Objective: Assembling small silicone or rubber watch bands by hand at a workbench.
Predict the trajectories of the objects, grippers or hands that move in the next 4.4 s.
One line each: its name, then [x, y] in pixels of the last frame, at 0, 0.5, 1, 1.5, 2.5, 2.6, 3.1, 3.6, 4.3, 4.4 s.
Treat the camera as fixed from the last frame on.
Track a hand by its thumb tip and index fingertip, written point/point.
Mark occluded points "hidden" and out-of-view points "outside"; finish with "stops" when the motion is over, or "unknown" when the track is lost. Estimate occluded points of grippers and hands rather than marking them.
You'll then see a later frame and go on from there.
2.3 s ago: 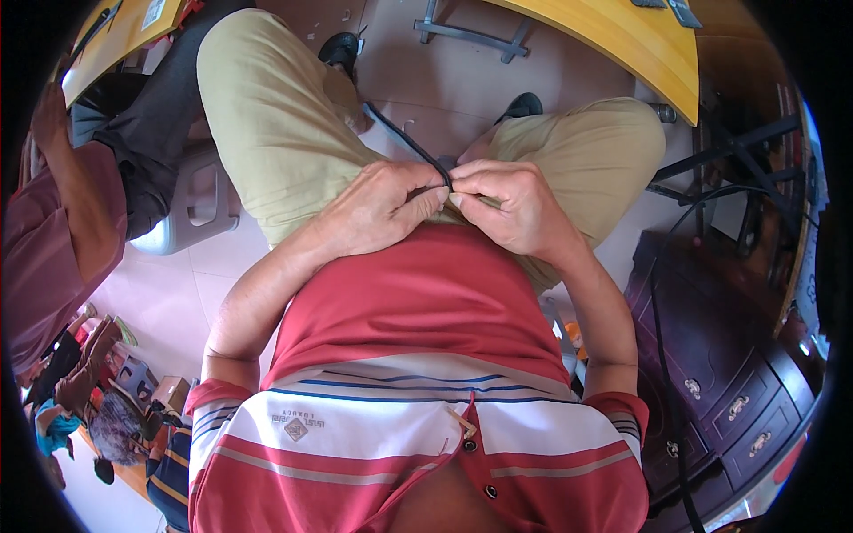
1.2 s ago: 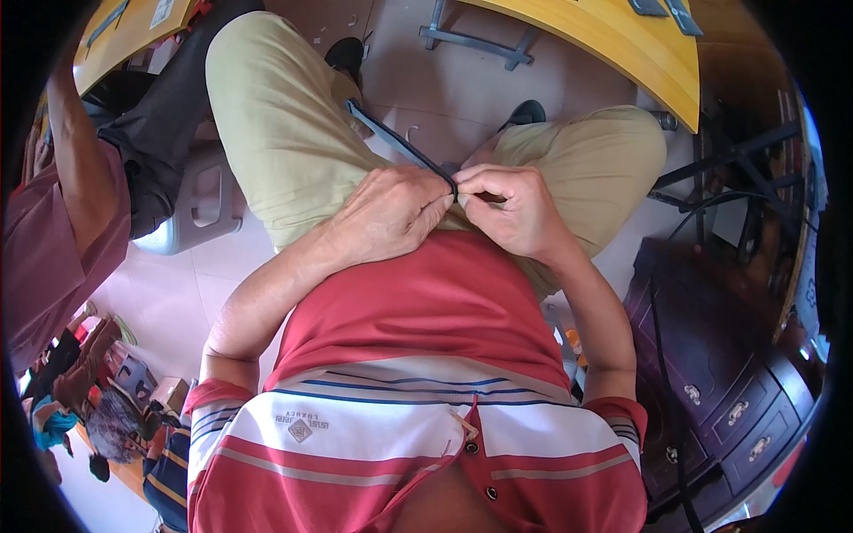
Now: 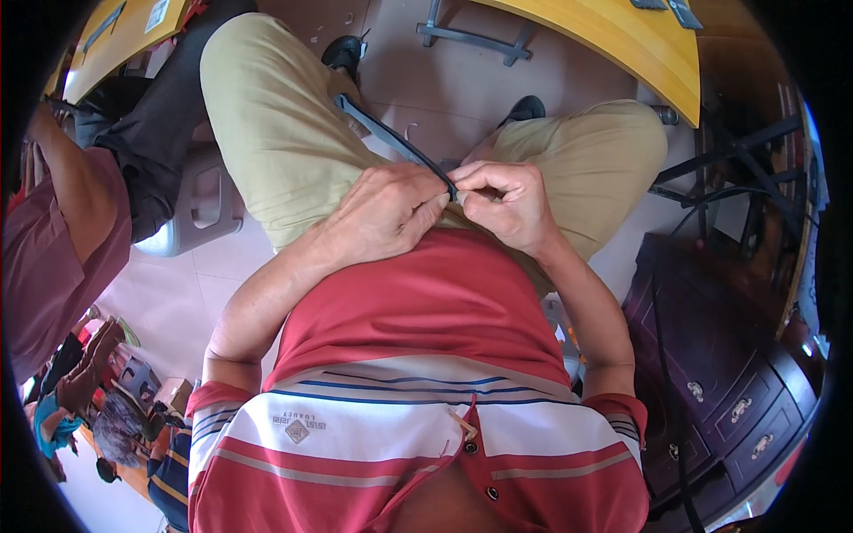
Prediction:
right hand: [465, 200]/[455, 191] [465, 199]/[456, 189] [463, 199]/[456, 192] [462, 197]/[454, 192] [457, 193]/[453, 191] [457, 195]/[452, 191] [458, 196]/[454, 188] [456, 198]/[455, 190] [455, 199]/[471, 185] [455, 198]/[471, 186]

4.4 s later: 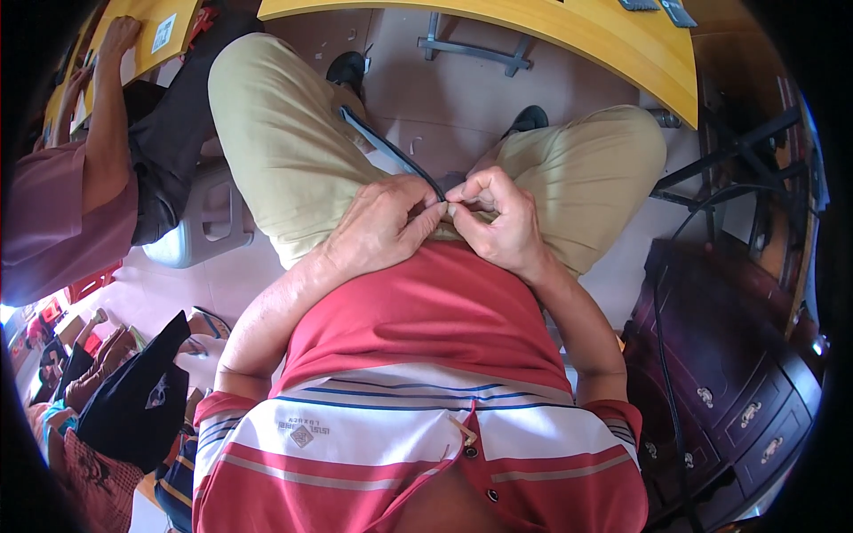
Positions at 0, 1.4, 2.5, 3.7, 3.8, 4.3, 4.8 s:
black strap bundle: [393, 151] [460, 147] [452, 119] [485, 148] [485, 142] [469, 142] [462, 145]
left hand: [442, 211]/[429, 208] [441, 198]/[425, 197] [439, 157]/[434, 174] [450, 167]/[437, 185] [453, 168]/[441, 186] [466, 178]/[455, 186] [470, 185]/[456, 186]
right hand: [453, 205]/[468, 192] [453, 197]/[474, 179] [456, 165]/[460, 154] [462, 184]/[466, 179] [457, 189]/[469, 181] [478, 188]/[481, 165] [480, 195]/[481, 191]

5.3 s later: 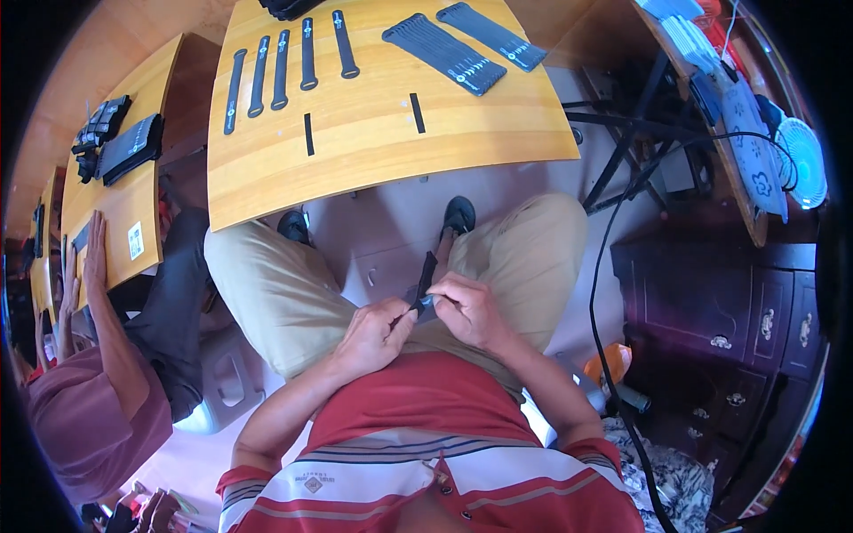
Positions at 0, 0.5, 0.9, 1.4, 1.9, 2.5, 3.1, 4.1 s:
black strap bundle: [425, 280] [424, 284] [423, 282] [425, 266] [417, 262] [416, 256] [406, 288] [377, 283]
black strap: hidden hidden hidden hidden hidden hidden [517, 228] [592, 111]
left hand: [414, 317]/[404, 322] [405, 309]/[401, 310] [407, 303]/[406, 289] [405, 293]/[405, 286] [405, 297]/[405, 291] [409, 300]/[406, 294] [353, 318]/[356, 319] [353, 313]/[351, 314]
right hand: [438, 301]/[433, 295] [420, 302]/[422, 296] [420, 299]/[417, 298] [420, 299]/[416, 289] [425, 297]/[415, 290] [416, 297]/[412, 283] [577, 201]/[571, 207] [620, 118]/[617, 112]

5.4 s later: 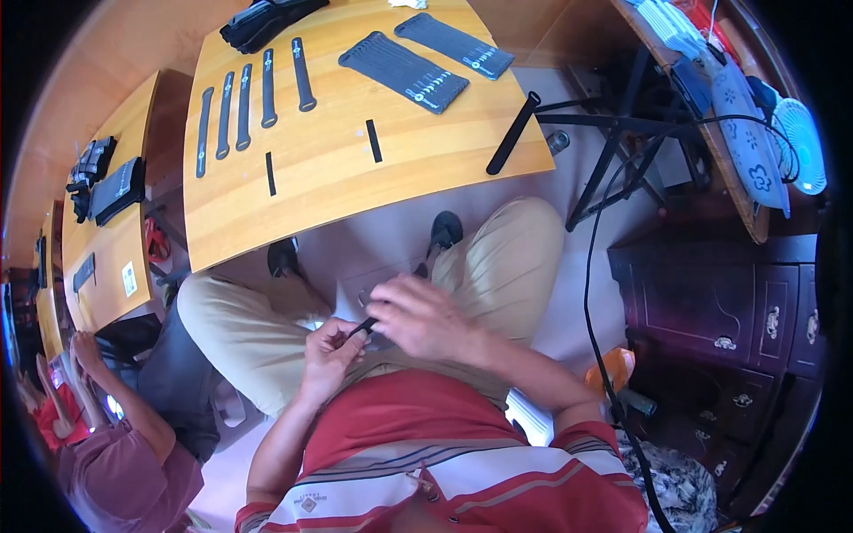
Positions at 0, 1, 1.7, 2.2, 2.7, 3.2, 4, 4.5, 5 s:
black strap bundle: [363, 326] [359, 287] [349, 300] [353, 295] [351, 298] [351, 298] [351, 299] [344, 300] [358, 293]
left hand: [361, 333]/[362, 332] [367, 332]/[369, 327] [374, 341]/[372, 336] [378, 347]/[375, 341] [378, 347]/[375, 342] [381, 348]/[378, 344] [383, 348]/[379, 346] [385, 346]/[381, 343] [381, 335]/[382, 333]
right hand: [383, 323]/[379, 310] [381, 342]/[381, 325] [386, 344]/[382, 337] [389, 349]/[388, 340] [389, 350]/[388, 343] [392, 349]/[389, 343] [393, 353]/[389, 344] [393, 350]/[388, 342] [388, 343]/[397, 334]

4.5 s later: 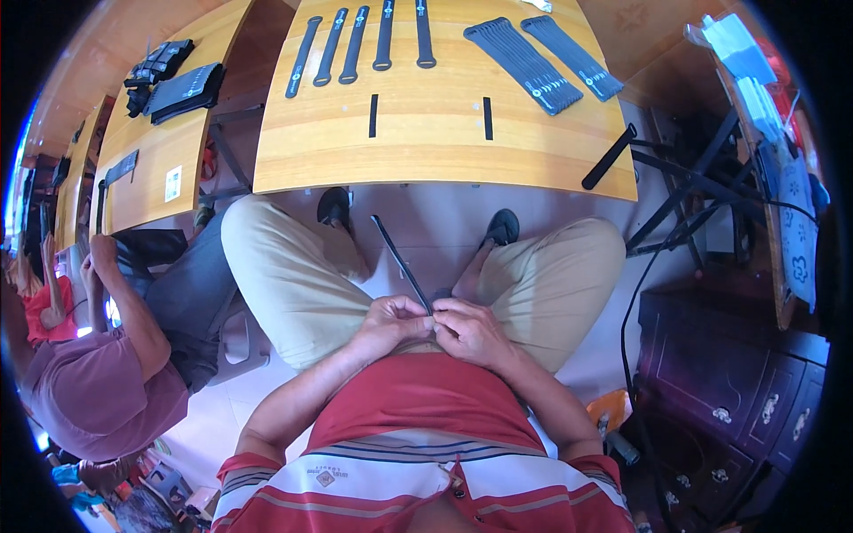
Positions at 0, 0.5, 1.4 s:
black strap bundle: [403, 264] [418, 261] [449, 276]

